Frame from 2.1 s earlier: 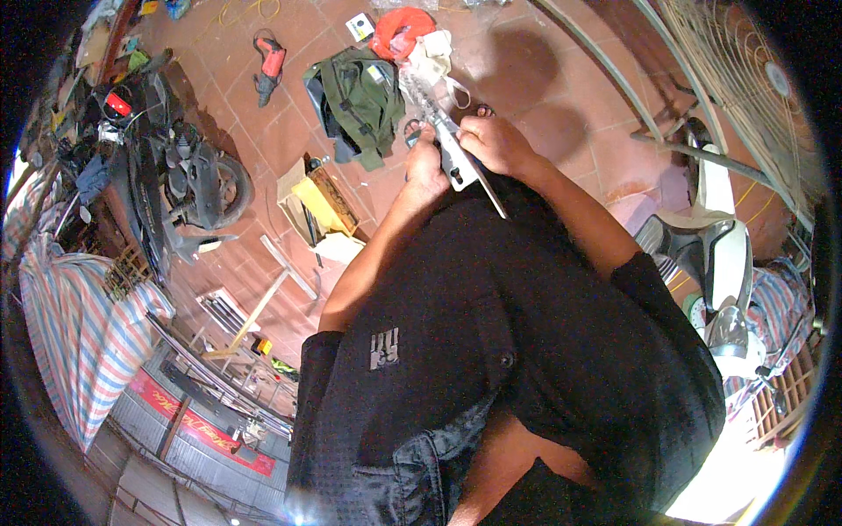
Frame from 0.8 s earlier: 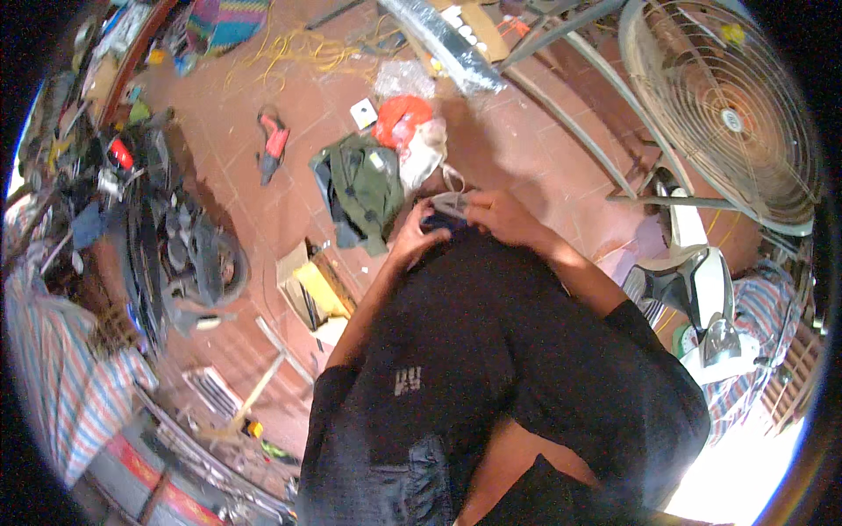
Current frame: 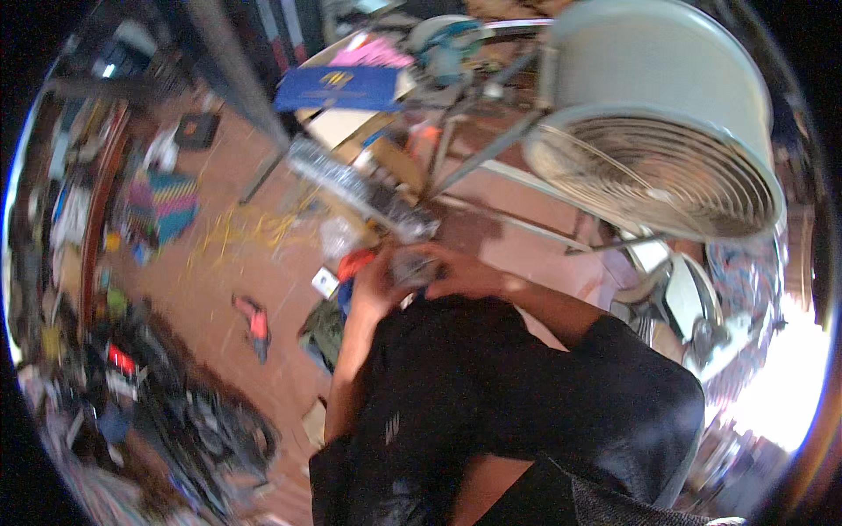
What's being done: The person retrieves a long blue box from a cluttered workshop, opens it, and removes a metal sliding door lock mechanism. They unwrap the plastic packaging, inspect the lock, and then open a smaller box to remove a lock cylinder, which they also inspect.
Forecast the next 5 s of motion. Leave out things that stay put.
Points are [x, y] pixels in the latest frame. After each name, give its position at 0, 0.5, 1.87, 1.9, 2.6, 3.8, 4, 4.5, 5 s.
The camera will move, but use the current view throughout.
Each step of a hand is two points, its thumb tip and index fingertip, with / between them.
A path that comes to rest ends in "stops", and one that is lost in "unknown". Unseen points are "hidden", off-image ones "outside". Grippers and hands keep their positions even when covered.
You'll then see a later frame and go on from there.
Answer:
plastic-wrapped metal lock mechanism: [413, 266] [455, 218] [404, 225] [403, 225] [398, 202] [312, 237] [313, 242] [311, 247] [311, 253]
left hand: [417, 281]/[403, 247] [435, 223]/[444, 194] [330, 43]/[329, 41] [328, 48]/[328, 46] [332, 119]/[330, 119] [293, 252]/[293, 245] [296, 259]/[294, 251] [297, 263]/[293, 258] [295, 269]/[291, 262]
right hand: [423, 296]/[408, 260] [445, 212]/[439, 220] [428, 228]/[428, 245] [427, 226]/[427, 243] [421, 206]/[420, 219] [384, 131]/[381, 131] [367, 107]/[367, 109] [370, 98]/[372, 99] [354, 101]/[365, 102]

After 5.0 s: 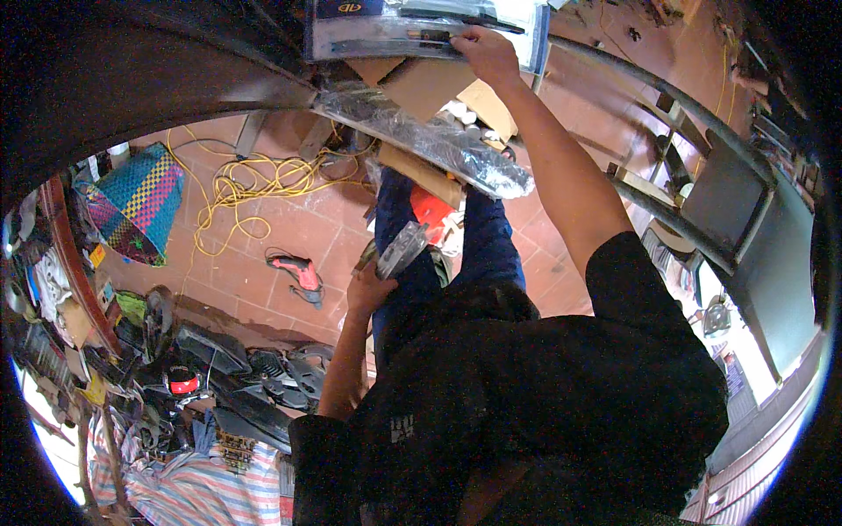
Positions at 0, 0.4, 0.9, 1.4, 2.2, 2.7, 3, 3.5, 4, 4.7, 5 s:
plastic-wrapped metal lock mechanism: [401, 250] [401, 251] [399, 253] [398, 253] [405, 216] [460, 29] [441, 5] stops
small blue box with gold logo: [349, 8] [349, 8] [349, 8] [349, 8] [349, 8] [349, 8] [361, 3] outside outside outside outside
left hand: [394, 283]/[376, 262] [394, 285]/[375, 269] [391, 284]/[372, 269] [391, 288]/[373, 269] [393, 244]/[377, 225] [444, 37]/[435, 17] [351, 15]/outside [381, 10]/outside [365, 6]/outside [370, 1]/outside [347, 1]/outside
right hand: [452, 40]/[463, 36] [455, 35]/[468, 32] [456, 32]/[470, 32] [471, 30]/[473, 33] [507, 30]/[507, 26] [556, 168]/[552, 161] [550, 216]/[548, 208] [555, 227]/[553, 217] [551, 221]/[550, 212] stops

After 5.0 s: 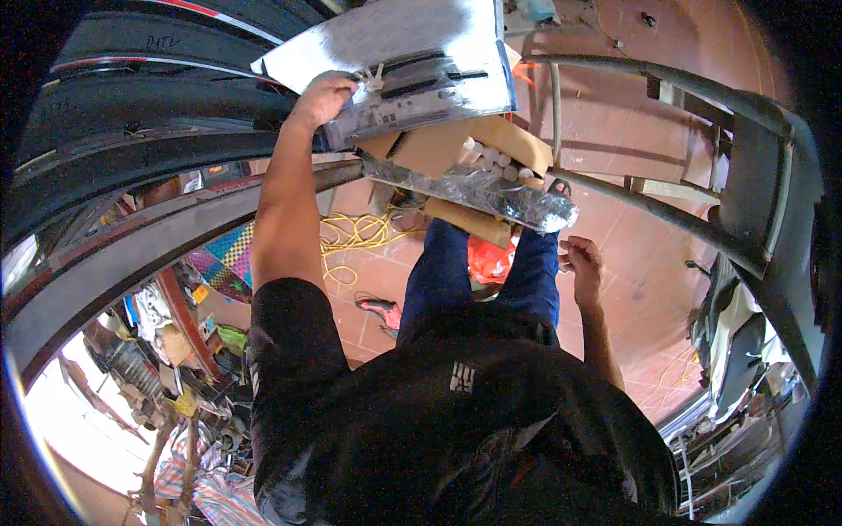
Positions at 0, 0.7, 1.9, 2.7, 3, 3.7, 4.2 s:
small blue box with gold logo: [347, 89] [316, 113] [399, 190] [617, 379] [594, 384] [599, 353] [587, 315]
left hand: [347, 94]/[351, 88] [329, 109]/[319, 101] [375, 185]/[374, 166] [532, 338]/[608, 266] [415, 325]/[590, 320] [437, 309]/[594, 317] [443, 242]/[570, 222]
right hand: [573, 246]/[571, 240] [562, 223]/[551, 215] [493, 176]/[492, 154] [644, 301]/[644, 267] [637, 304]/[628, 261] [625, 286]/[618, 258] [633, 302]/[615, 289]

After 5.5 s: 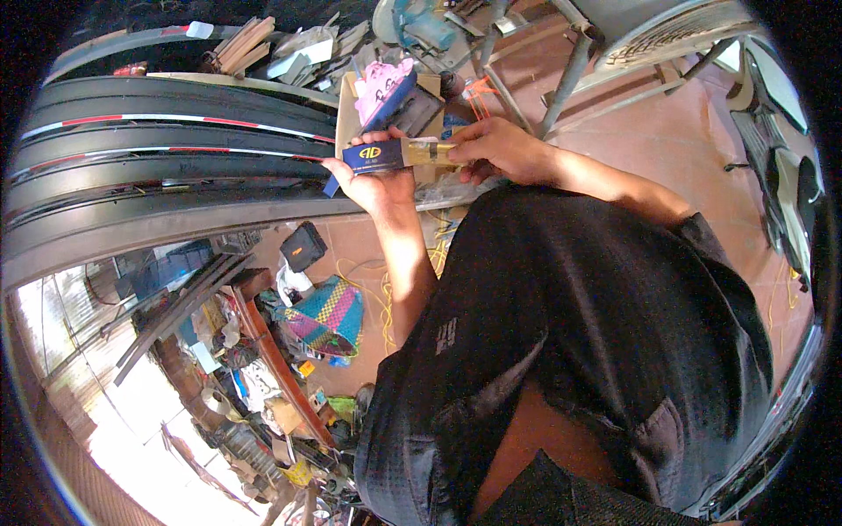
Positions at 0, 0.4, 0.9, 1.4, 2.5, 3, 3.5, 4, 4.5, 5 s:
small blue box with gold logo: [374, 156] [379, 161] [373, 153] [383, 137] [460, 142] [473, 138] [468, 146] [467, 140] [444, 144] [472, 151]
brass lock cylinder: [434, 154] [430, 155] [435, 135] [439, 134] [479, 148] [484, 153] [488, 156] [492, 155] [496, 153] [515, 159]
left hand: [320, 168]/[354, 145] [342, 171]/[368, 138] [323, 168]/[363, 138] [324, 153]/[366, 125] [415, 128]/[443, 121] [428, 121]/[466, 110] [416, 124]/[454, 114] [443, 122]/[435, 107] [390, 133]/[410, 126] [439, 138]/[459, 132]
right hand: [448, 151]/[446, 162] [447, 154]/[441, 156] [455, 140]/[445, 139] [459, 141]/[452, 129] [486, 152]/[474, 132] [485, 145]/[480, 121] [486, 147]/[478, 136] [494, 118]/[481, 132] [484, 136]/[479, 143] [495, 134]/[499, 149]

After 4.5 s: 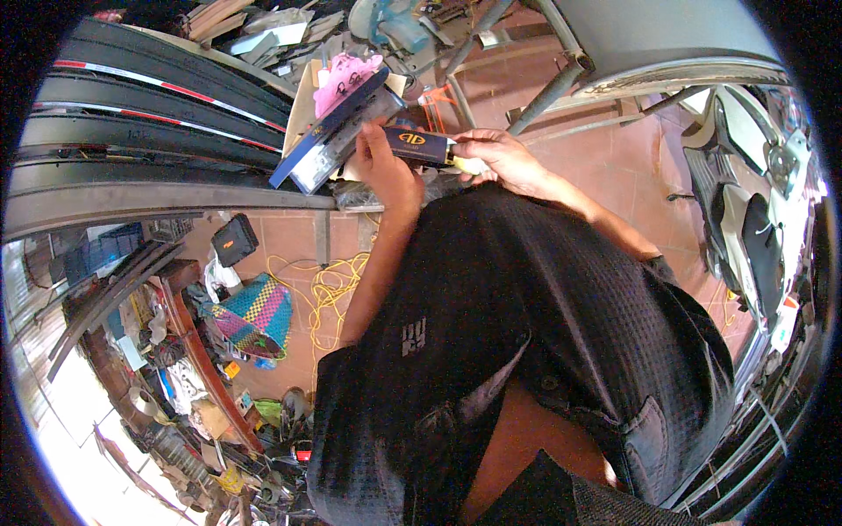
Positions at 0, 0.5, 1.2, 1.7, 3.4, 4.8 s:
small blue box with gold logo: [416, 145] [436, 155] [455, 164] [446, 152] [452, 158] [446, 130]
brass lock cylinder: [466, 160] [482, 168] [501, 174] [501, 143] [491, 142] [480, 105]
left hand: [364, 125]/[383, 120] [406, 138]/[426, 135] [424, 140]/[439, 135] [413, 132]/[435, 133] [433, 155]/[439, 148] [412, 128]/[422, 123]
right hand: [458, 142]/[449, 148] [468, 141]/[466, 157] [494, 176]/[493, 173] [511, 149]/[500, 141] [493, 143]/[492, 126] [484, 127]/[492, 118]

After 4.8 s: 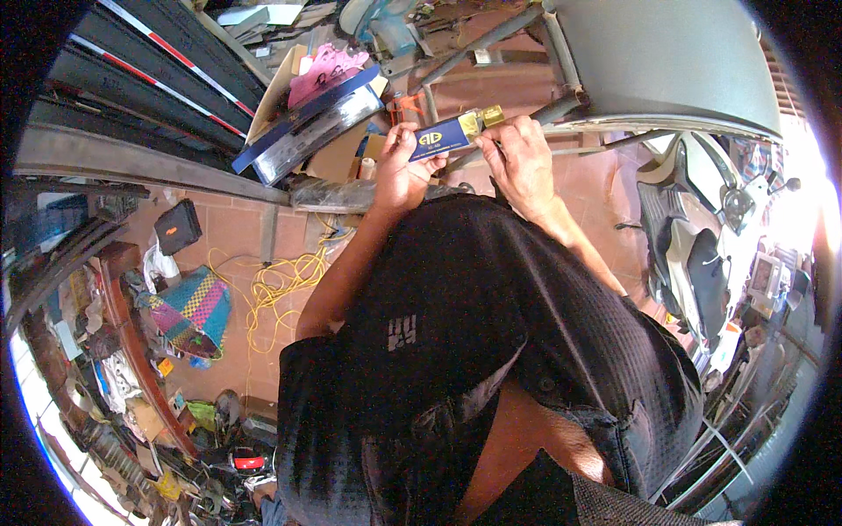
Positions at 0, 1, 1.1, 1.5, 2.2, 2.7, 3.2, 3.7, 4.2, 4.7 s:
small blue box with gold logo: [438, 138] [431, 138] [424, 146] [423, 155] [437, 143] [452, 140] [446, 149] [411, 141] [427, 144] [455, 126]
brass lock cylinder: [483, 120] [449, 135] [432, 146] [427, 156] hidden hidden hidden [457, 152] [458, 162] [463, 166]
left hand: [405, 130]/[414, 127] [395, 124]/[415, 120] [392, 125]/[414, 124] [396, 130]/[422, 128] [404, 132]/[415, 130] [446, 132]/[436, 125] [448, 124]/[431, 131] [355, 101]/[395, 123] [389, 98]/[410, 120] [463, 110]/[440, 94]
right hand: [482, 141]/[491, 134] [501, 130]/[492, 112] [501, 135]/[490, 111] [488, 138]/[481, 121] [479, 144]/[475, 134] [481, 130]/[464, 133] [458, 147]/[443, 151] [467, 146]/[459, 147] [456, 152]/[444, 150] [452, 142]/[437, 149]

